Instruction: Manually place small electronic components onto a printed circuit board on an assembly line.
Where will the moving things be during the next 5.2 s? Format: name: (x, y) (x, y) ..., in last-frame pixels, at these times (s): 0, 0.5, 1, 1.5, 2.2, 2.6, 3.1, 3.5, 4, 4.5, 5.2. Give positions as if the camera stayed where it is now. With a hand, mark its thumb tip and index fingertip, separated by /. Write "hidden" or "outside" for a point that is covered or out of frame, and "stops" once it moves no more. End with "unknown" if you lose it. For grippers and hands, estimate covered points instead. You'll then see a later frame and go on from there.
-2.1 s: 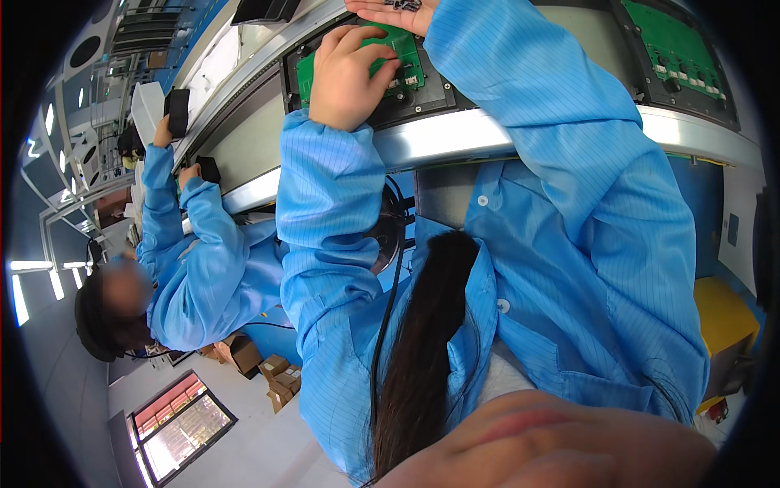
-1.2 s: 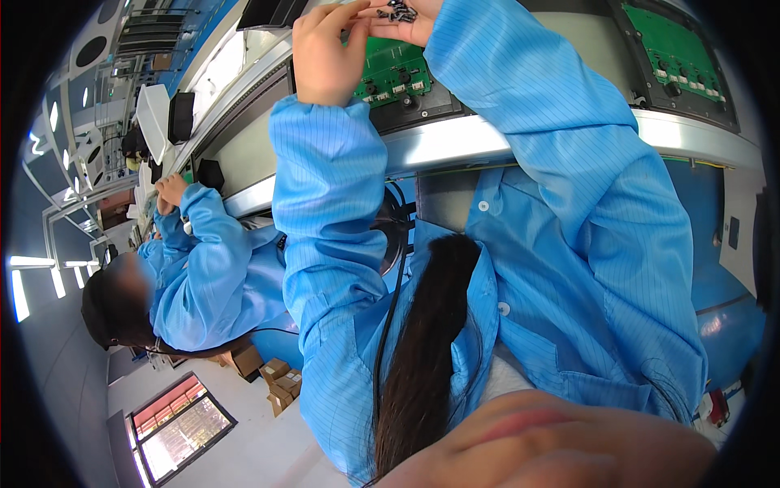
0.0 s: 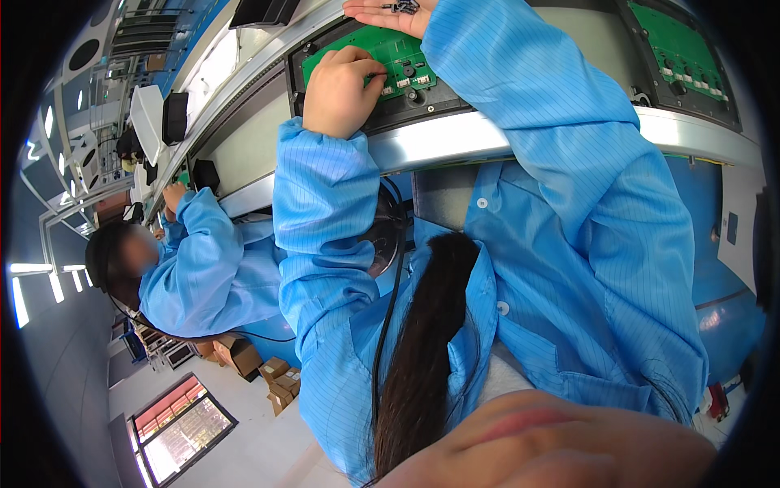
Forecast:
left hand: (377, 79)/(380, 73) (376, 78)/(379, 71) (371, 75)/(376, 67) (386, 61)/(390, 55) (411, 59)/(414, 53) (432, 64)/(428, 58) (411, 43)/(416, 39) (422, 44)/(428, 40) (412, 42)/(412, 37) (373, 0)/outside (334, 54)/(333, 46)

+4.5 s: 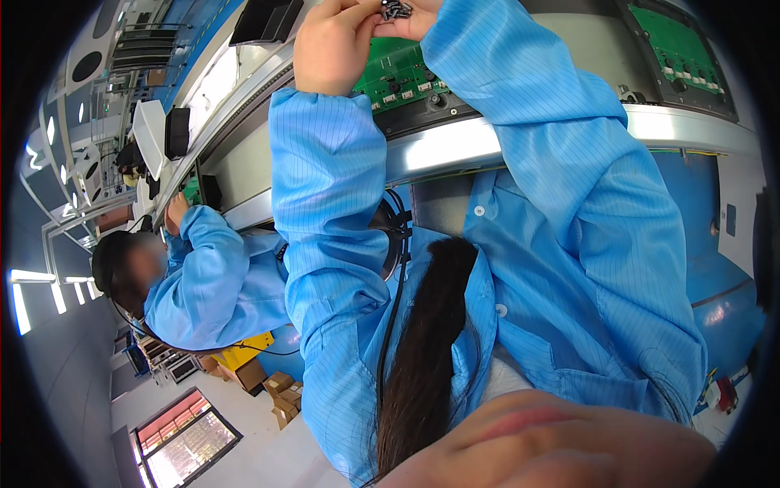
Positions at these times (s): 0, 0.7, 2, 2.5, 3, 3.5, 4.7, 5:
handful of small black capacitors: (395, 10) hidden hidden hidden hidden hidden hidden outside
left hand: (373, 17)/(375, 4) (336, 69)/(335, 62) (374, 86)/(377, 80) (379, 85)/(382, 80) (381, 83)/(383, 79) (387, 83)/(390, 77) (389, 82)/(386, 67) (377, 18)/(371, 6)
right hand: outside/(345, 7) outside unknown

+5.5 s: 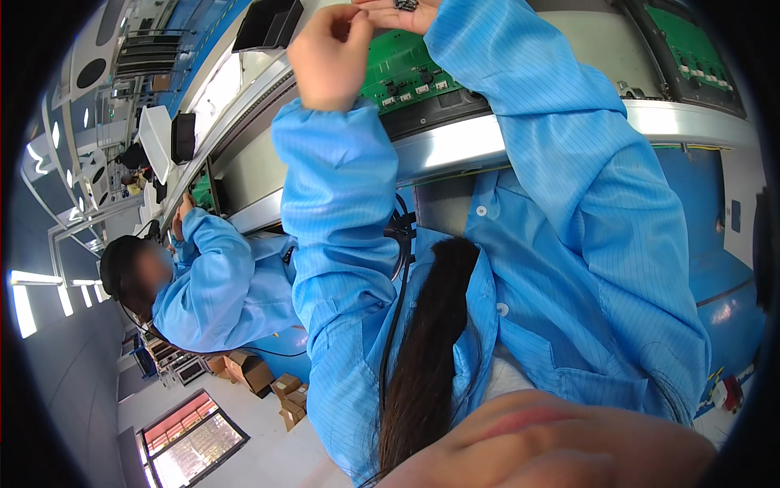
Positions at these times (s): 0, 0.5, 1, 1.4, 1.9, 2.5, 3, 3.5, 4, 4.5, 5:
green circuit board on black carrier: (408, 63) (408, 63) (408, 63) (408, 63) (408, 63) (408, 63) (408, 63) (408, 63) (408, 63) (408, 63) (460, 46)
handful of small black capacitors: (406, 5) hidden hidden hidden hidden hidden hidden hidden hidden hidden outside
left hand: (374, 23)/(361, 15) (360, 91)/(361, 87) (372, 95)/(376, 89) (375, 92)/(380, 89) (375, 91)/(378, 87) (362, 88)/(364, 83) (371, 87)/(373, 83) (385, 83)/(387, 82) (391, 76)/(394, 75) (394, 70)/(393, 64) (403, 80)/(386, 78)
right hand: outside/(350, 4) outside unknown

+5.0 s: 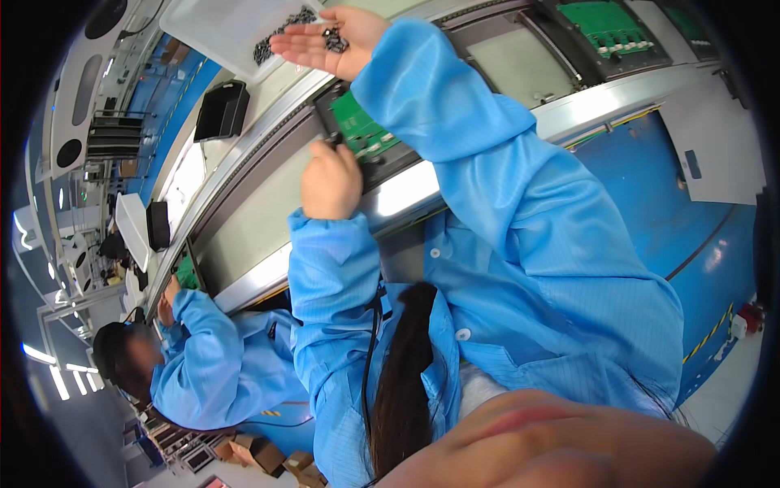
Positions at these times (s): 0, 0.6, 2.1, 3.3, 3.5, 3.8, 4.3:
green circuit board on black carrier: (378, 110) (482, 55) stops
green circuit board on black carrier: (186, 273) (186, 273) (186, 273) (186, 273) (186, 273) (186, 273) (214, 251)
handful of small black capacitors: (334, 40) (343, 113) hidden (345, 127) (340, 127) (346, 120) (342, 130)
left hand: (342, 148)/(328, 149) (282, 134)/(282, 132) (360, 137)/(360, 127) (307, 132)/(308, 124) (300, 133)/(300, 125) (283, 153)/(281, 147) (248, 267)/(245, 269)
right hand: (322, 10)/(293, 25) (323, 100)/(316, 113) (358, 104)/(351, 111) (330, 121)/(325, 128) (328, 121)/(326, 127) (331, 116)/(328, 122) (325, 125)/(321, 132)

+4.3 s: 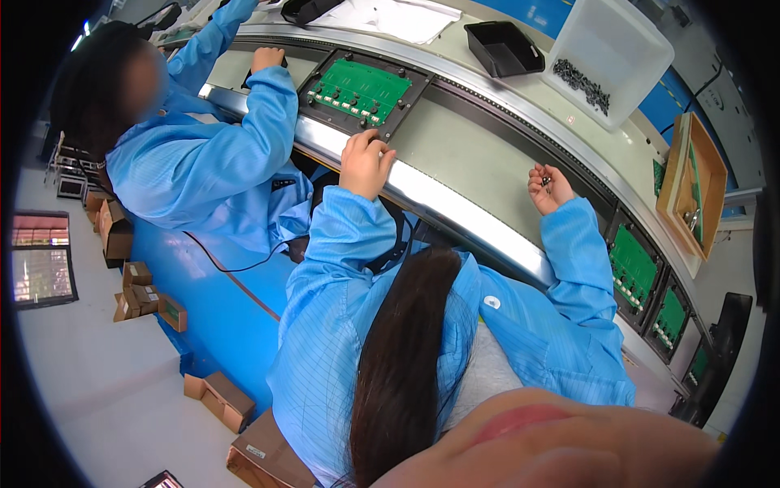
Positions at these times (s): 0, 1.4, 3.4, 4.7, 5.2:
green circuit board on black carrier: (360, 91) (476, 146) stops
left hand: (392, 152)/(387, 149) (458, 166)/(460, 158) (480, 171)/(486, 169) stops

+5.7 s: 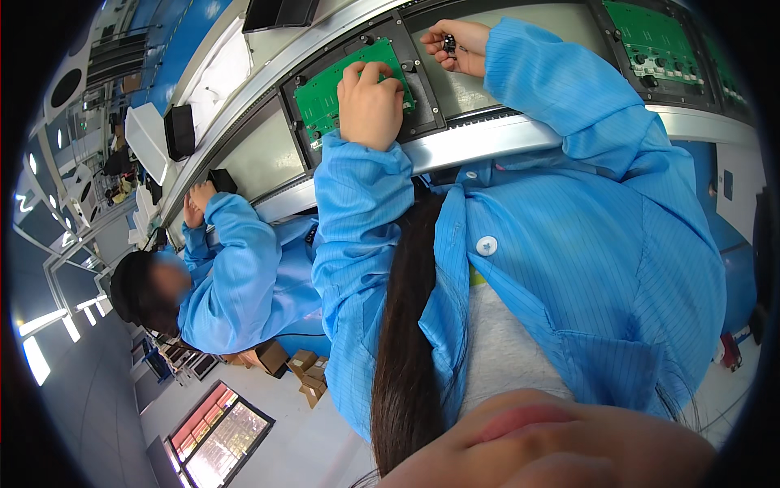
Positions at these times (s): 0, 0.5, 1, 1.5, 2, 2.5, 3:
handful of small black capacitors: (450, 40) (452, 39) (458, 38) (464, 27) stops
left hand: (398, 94)/(399, 90) (380, 93)/(381, 87) (369, 96)/(368, 86) (304, 155)/(301, 150) (309, 152)/(309, 148) (308, 152)/(309, 148) unknown

